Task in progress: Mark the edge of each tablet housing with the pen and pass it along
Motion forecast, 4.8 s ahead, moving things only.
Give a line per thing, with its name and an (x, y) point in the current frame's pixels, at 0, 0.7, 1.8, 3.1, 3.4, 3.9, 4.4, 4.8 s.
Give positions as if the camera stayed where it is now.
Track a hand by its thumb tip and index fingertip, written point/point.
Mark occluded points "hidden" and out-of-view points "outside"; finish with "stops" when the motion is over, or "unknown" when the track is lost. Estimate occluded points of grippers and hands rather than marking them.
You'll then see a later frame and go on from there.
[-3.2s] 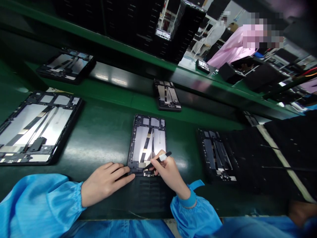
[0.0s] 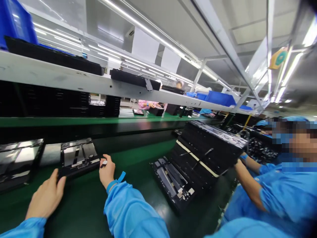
black pen-like tool with white band: (104, 164) (143, 232) outside outside outside outside outside outside
black tablet housing with silver interior: (79, 157) (101, 231) (104, 225) stops
left hand: (62, 178)/(61, 162) outside outside outside outside outside outside outside
right hand: (103, 163)/(101, 155) outside/(128, 223) outside outside outside outside outside outside

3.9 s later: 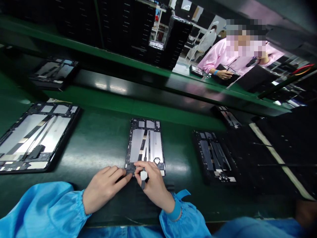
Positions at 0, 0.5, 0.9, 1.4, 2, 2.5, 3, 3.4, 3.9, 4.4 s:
black pen-like tool with white band: (144, 176) (143, 177) (159, 179) (158, 181) (152, 187) (160, 185) (143, 190) (153, 182) (145, 156) (144, 156)
left hand: (123, 177)/(130, 176) (115, 178)/(131, 175) (119, 178)/(132, 174) (119, 177)/(132, 173) (117, 179)/(129, 176) (116, 205)/(127, 203) (121, 208)/(129, 209) (121, 206)/(129, 208) (120, 180)/(128, 177) (120, 179)/(128, 176)
right hand: (138, 173)/(132, 166) (138, 173)/(131, 166) (151, 174)/(143, 167) (150, 178)/(147, 178) (143, 185)/(136, 182) (143, 185)/(144, 184) (132, 194)/(135, 196) (141, 180)/(146, 184) (132, 159)/(140, 162) (132, 159)/(138, 163)

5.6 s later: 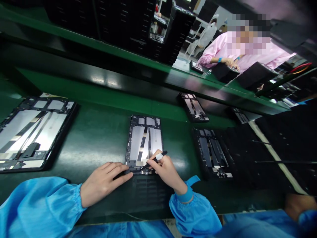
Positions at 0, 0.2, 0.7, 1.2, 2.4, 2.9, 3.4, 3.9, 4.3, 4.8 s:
black pen-like tool with white band: (155, 160) (156, 160) (156, 160) (171, 155) (186, 115) (184, 119) (168, 158) (153, 168) (146, 168) (150, 165)
black tablet housing with silver interior: (194, 106) (194, 106) (194, 106) (194, 106) (178, 100) (170, 103) (145, 145) stops
left hand: (119, 177)/(131, 173) (120, 176)/(132, 172) (120, 175)/(133, 171) (121, 175)/(133, 171) (162, 122)/(165, 115) (157, 111)/(154, 105) (123, 160)/(128, 143) (130, 167)/(132, 162) (130, 166)/(134, 160) (127, 159)/(131, 156)
right hand: (147, 160)/(149, 163) (147, 160)/(150, 162) (147, 160)/(149, 163) (166, 149)/(166, 154) (186, 115)/(190, 110) (184, 115)/(182, 113) (159, 166)/(161, 146) (146, 169)/(143, 156) (136, 167)/(131, 160) (142, 162)/(138, 157)

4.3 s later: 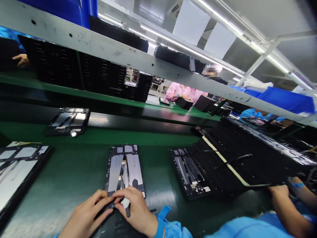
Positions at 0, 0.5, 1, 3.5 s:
left hand: (109, 207)/(114, 199) (104, 197)/(110, 193) (107, 202)/(111, 204) (101, 221)/(112, 207)
right hand: (116, 207)/(110, 198) (122, 198)/(117, 192) (117, 206)/(111, 197) (117, 206)/(109, 194)

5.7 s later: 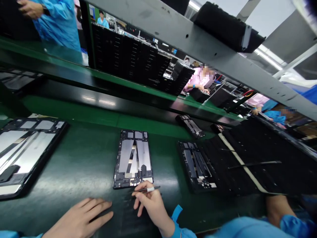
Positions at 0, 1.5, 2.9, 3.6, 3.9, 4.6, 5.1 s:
black pen-like tool with white band: (148, 190) (145, 175) (134, 165) (135, 165) (141, 164) (144, 171) (143, 171)
left hand: (104, 222)/(113, 213) (110, 222)/(118, 214) (113, 191)/(118, 189) (106, 194)/(119, 188) (106, 193)/(119, 187) (108, 192)/(121, 187) (112, 189)/(122, 185)
right hand: (132, 193)/(133, 191) (138, 172)/(141, 178) (121, 168)/(128, 172) (121, 168)/(127, 172) (131, 165)/(136, 169) (135, 171)/(139, 174) (135, 171)/(138, 175)

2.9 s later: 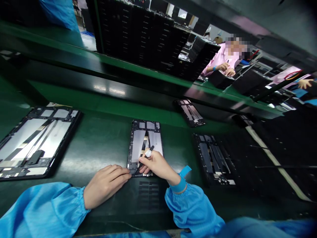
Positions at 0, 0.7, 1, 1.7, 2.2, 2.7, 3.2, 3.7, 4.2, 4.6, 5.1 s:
black pen-like tool with white band: (147, 155) (147, 155) (154, 155) (156, 162) (156, 162) (170, 157) (176, 153) (183, 149) (173, 118) (171, 133) (172, 169)
black tablet housing with silver interior: (146, 147) (146, 147) (146, 147) (146, 147) (146, 147) (146, 147) (148, 147) (109, 91) (86, 83) stops
black tablet housing with silver interior: (190, 112) (190, 112) (190, 112) (190, 112) (190, 112) (190, 112) (190, 112) (190, 112) (160, 105) (156, 123) (146, 152)
left hand: (126, 179)/(132, 177) (120, 180)/(132, 176) (120, 179)/(132, 175) (122, 178)/(134, 175) (126, 177)/(135, 174) (122, 177)/(134, 174) (147, 175)/(152, 166) (118, 109)/(117, 103) (153, 124)/(154, 117) (143, 127)/(141, 121) (123, 180)/(128, 160)
right hand: (134, 158)/(140, 161) (134, 158)/(140, 162) (143, 155)/(148, 159) (147, 161)/(151, 165) (148, 161)/(150, 165) (165, 152)/(165, 157) (175, 148)/(172, 149) (178, 141)/(174, 138) (174, 115)/(173, 114) (167, 130)/(170, 127) (162, 179)/(164, 160)

